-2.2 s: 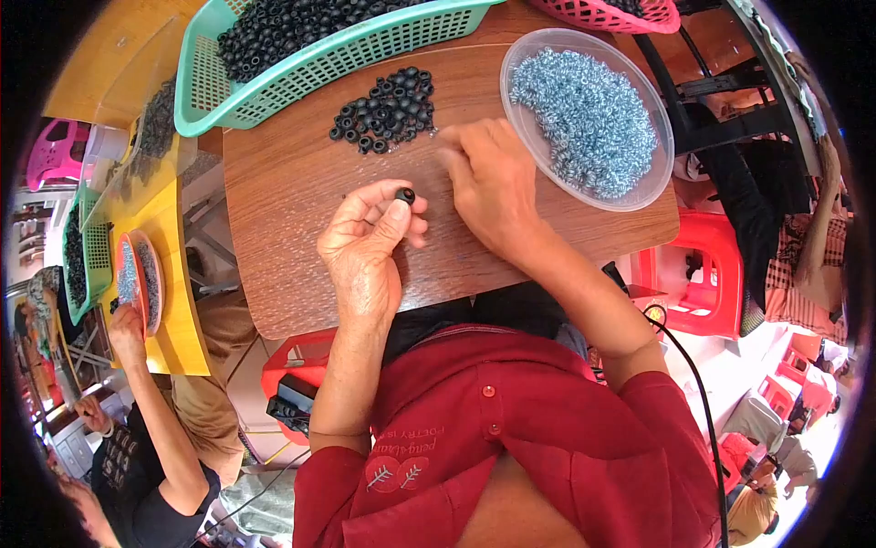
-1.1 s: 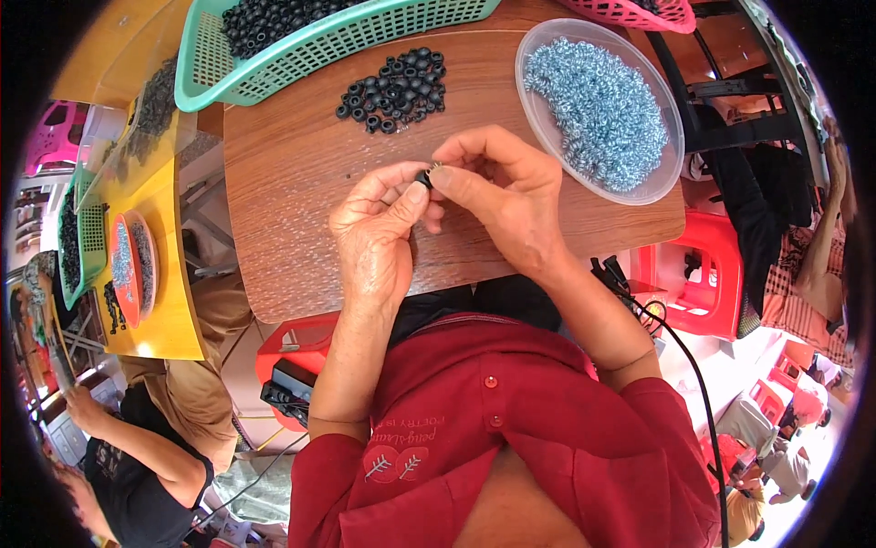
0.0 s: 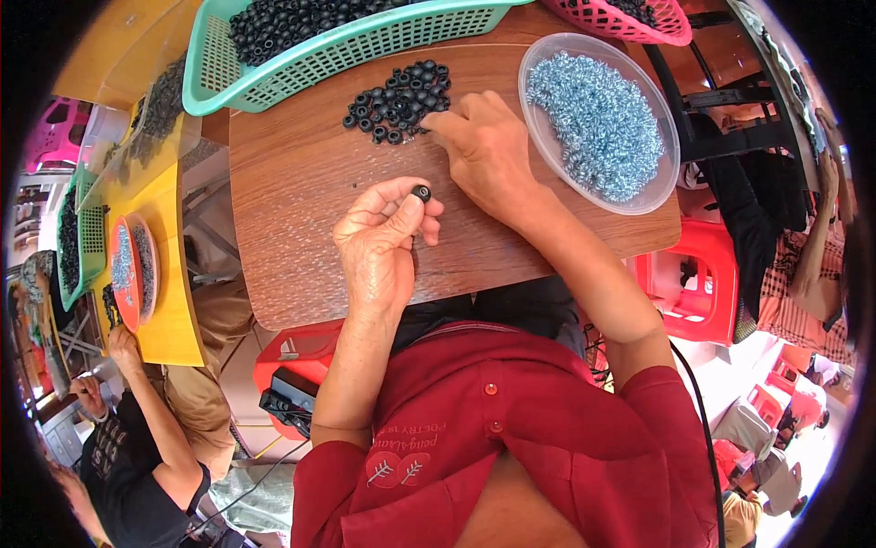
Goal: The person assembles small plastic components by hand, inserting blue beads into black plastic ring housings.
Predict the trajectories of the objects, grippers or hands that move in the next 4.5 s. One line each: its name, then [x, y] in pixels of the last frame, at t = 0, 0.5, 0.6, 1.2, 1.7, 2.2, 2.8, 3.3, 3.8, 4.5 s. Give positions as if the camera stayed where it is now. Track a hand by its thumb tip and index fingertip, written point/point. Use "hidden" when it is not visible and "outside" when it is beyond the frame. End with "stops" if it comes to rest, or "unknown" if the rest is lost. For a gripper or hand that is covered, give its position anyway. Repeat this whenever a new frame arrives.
black plastic ring housing: [422, 193] [420, 190] [419, 191] [422, 191] [439, 197] [454, 201] [460, 199] [461, 197] [457, 198] [463, 208]
small black plastic insert: hidden hidden hidden [439, 167] [447, 196] [462, 200] [469, 198] [470, 193] hidden hidden
left hand: [415, 198]/[419, 187] [411, 197]/[415, 183] [412, 197]/[415, 183] [416, 197]/[419, 183] [430, 203]/[433, 185] [436, 201]/[449, 192] [444, 199]/[453, 190] [447, 199]/[454, 189] [449, 200]/[453, 186] [449, 204]/[454, 201]
right hand: [451, 142]/[438, 132] [443, 135]/[432, 129] [443, 140]/[431, 134] [451, 172]/[451, 159] [460, 199]/[453, 186] [474, 200]/[466, 186] [478, 206]/[472, 190] [478, 196]/[472, 185] [471, 202]/[468, 195] [480, 224]/[481, 192]

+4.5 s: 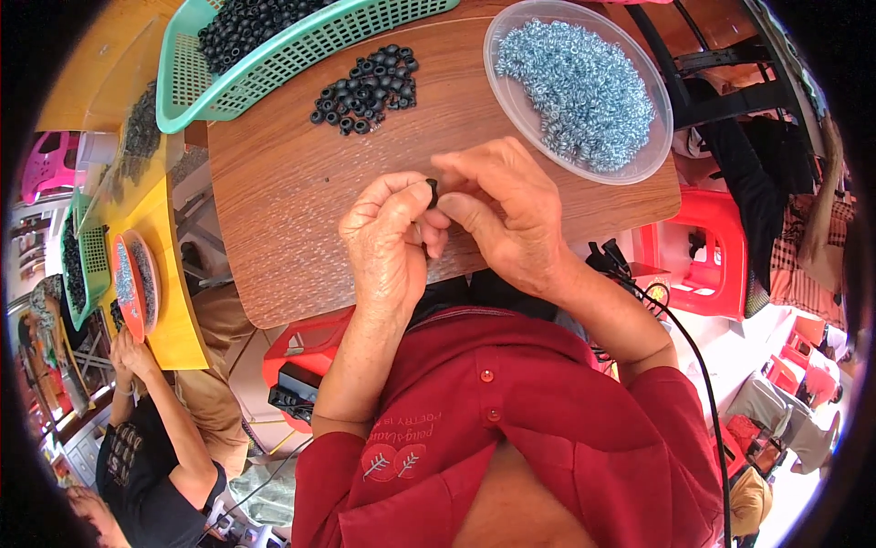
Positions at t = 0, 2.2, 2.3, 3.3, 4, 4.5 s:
black plastic ring housing: hidden [348, 143] [347, 147] [357, 171] [361, 166] [339, 171]
left hand: [417, 188]/[423, 185] [342, 152]/[341, 137] [341, 154]/[340, 140] [359, 177]/[354, 168] [344, 171]/[356, 165] [322, 177]/[341, 174]
right hand: [450, 206]/[445, 172] outside outside [370, 179]/[372, 163] [378, 212]/[363, 193] [389, 135]/[376, 127]

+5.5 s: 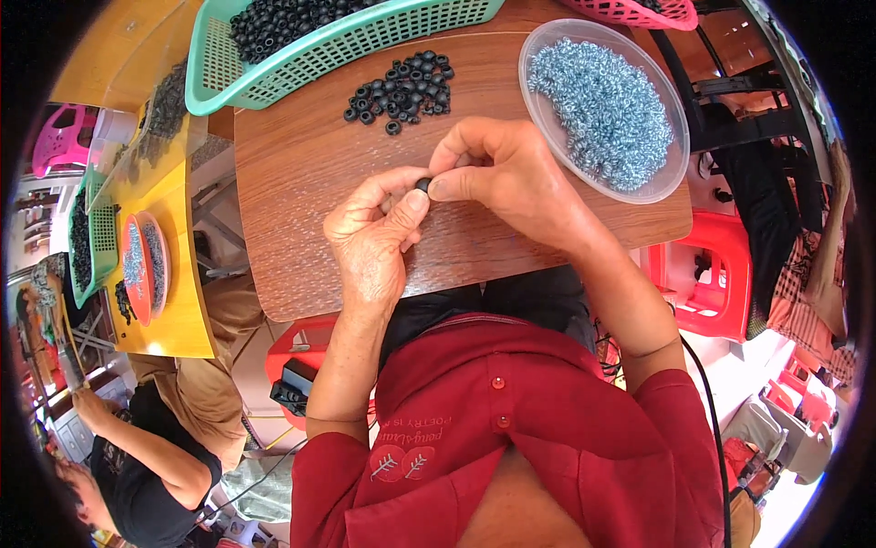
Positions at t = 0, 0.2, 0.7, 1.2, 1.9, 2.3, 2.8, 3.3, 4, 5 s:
black plastic ring housing: [423, 185] [418, 175] [405, 152] [415, 152] [437, 173] [445, 177] [452, 186] [458, 187] stops
small black plastic insert: hidden hidden [420, 193] [431, 195] [450, 181] [462, 176] [462, 188] hidden hidden hidden
left hand: [423, 191]/[416, 173] [436, 197]/[429, 176] [384, 156]/[403, 151] [397, 158]/[419, 151] [430, 179]/[437, 164] [437, 184]/[440, 166] [451, 194]/[448, 174] [458, 194]/[457, 175] [454, 196]/[459, 188] [447, 183]/[471, 204]
right hand: [439, 190]/[443, 177] [439, 183]/[445, 179] [455, 182]/[450, 167] [450, 203]/[439, 190] [470, 190]/[468, 177] [473, 188]/[470, 167] [481, 190]/[477, 176] [481, 190]/[477, 177] [481, 209]/[475, 184] [465, 227]/[478, 196]

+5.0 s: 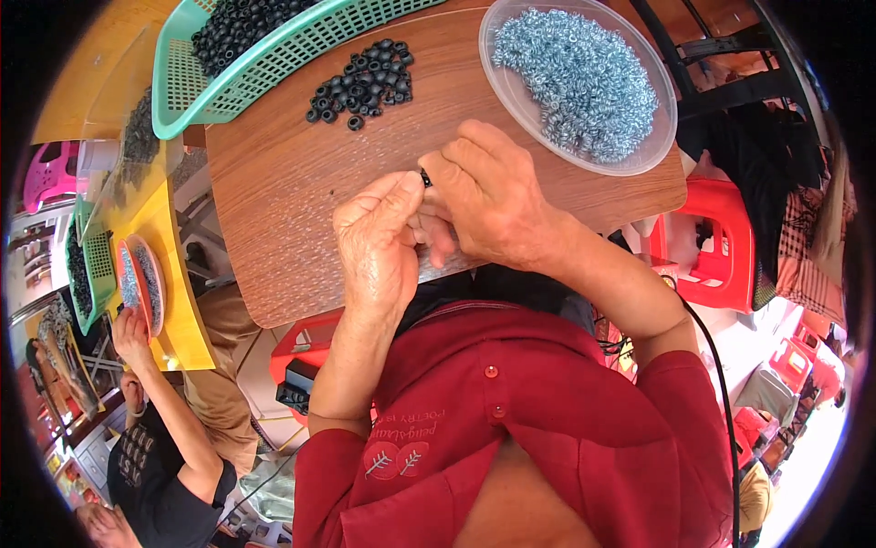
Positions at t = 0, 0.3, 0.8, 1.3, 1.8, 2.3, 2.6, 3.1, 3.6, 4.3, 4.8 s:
black plastic ring housing: hidden hidden hidden hidden [337, 195] [346, 216] [344, 209] [363, 208] [363, 198] [353, 196] [348, 182]
left hand: [405, 174]/[436, 192] [398, 178]/[429, 190] [324, 155]/[317, 139] [369, 134]/[345, 132] [316, 203]/[339, 190] [327, 218]/[351, 211] [317, 208]/[341, 196] [345, 210]/[359, 198] [354, 203]/[362, 191] [342, 202]/[351, 190] [339, 189]/[344, 177]

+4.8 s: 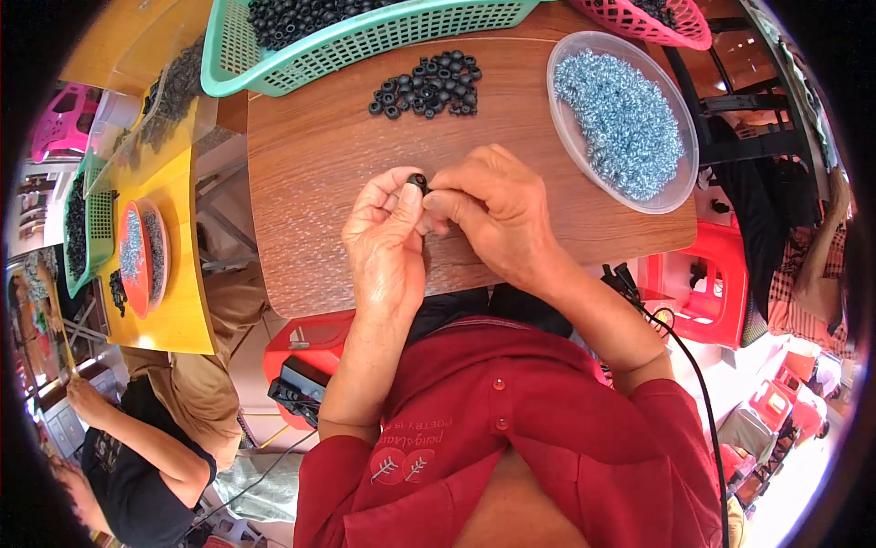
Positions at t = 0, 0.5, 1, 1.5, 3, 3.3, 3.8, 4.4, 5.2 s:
black plastic ring housing: [416, 182] [418, 186] [445, 197] [444, 203] [476, 174] [470, 177] [475, 182] [470, 185] [468, 185]
small black plastic insert: hidden hidden [461, 190] [462, 201] [484, 199] [478, 202] [482, 208] stops
left hand: [407, 187]/[411, 177] [412, 193]/[413, 177] [438, 205]/[436, 185] [441, 213]/[438, 189] [468, 179]/[473, 170] [464, 181]/[469, 172] [468, 186]/[472, 179] stops
right hand: [441, 205]/[440, 198] [451, 209]/[441, 195] [469, 201]/[459, 185] [473, 208]/[465, 196] [600, 127]/[601, 128] [621, 122]/[620, 112] [598, 140]/[605, 137] [604, 150]/[604, 139] [608, 139]/[613, 137]

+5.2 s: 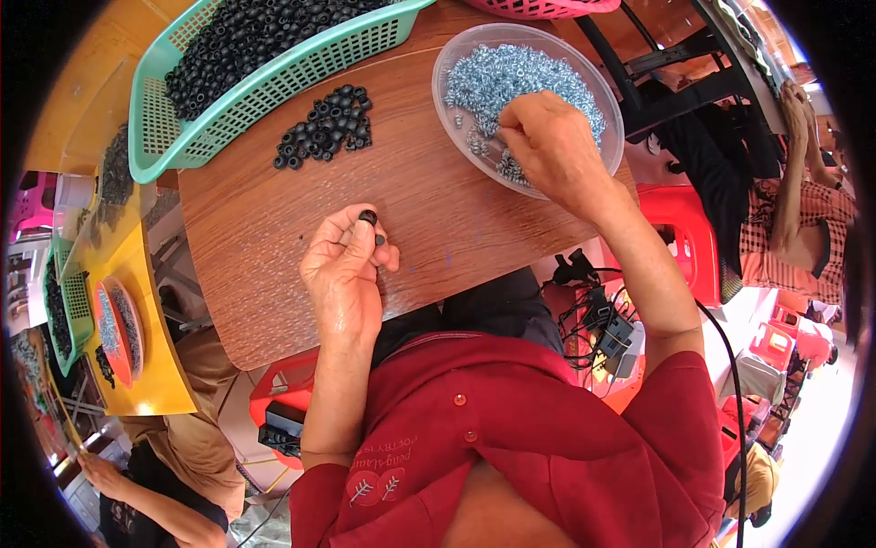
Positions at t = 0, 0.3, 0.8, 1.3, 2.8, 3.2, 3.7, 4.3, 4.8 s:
black plastic ring housing: [367, 218] [372, 215] [377, 217] [370, 230] [365, 230] [367, 231] [371, 236] [372, 241] [374, 233]
small black plastic insert: [379, 240] [383, 238] [387, 244] [385, 257] [374, 228] [375, 228] hidden hidden hidden
small blue bead: hidden hidden [399, 204] [375, 227] hidden hidden hidden hidden hidden
left hand: [361, 222]/[366, 214] [365, 222]/[370, 209] [368, 227]/[374, 210] [369, 241]/[369, 217] [362, 240]/[358, 217] [367, 241]/[363, 216] [371, 245]/[369, 224] [366, 245]/[367, 238] [345, 234]/[360, 230]
right hand: [509, 132]/[513, 128] [494, 141]/[496, 133] [424, 198]/[420, 187] [393, 229]/[383, 218] [384, 233]/[373, 221] [389, 233]/[383, 223] [393, 241]/[371, 226] [393, 259]/[373, 228] [381, 252]/[378, 228]

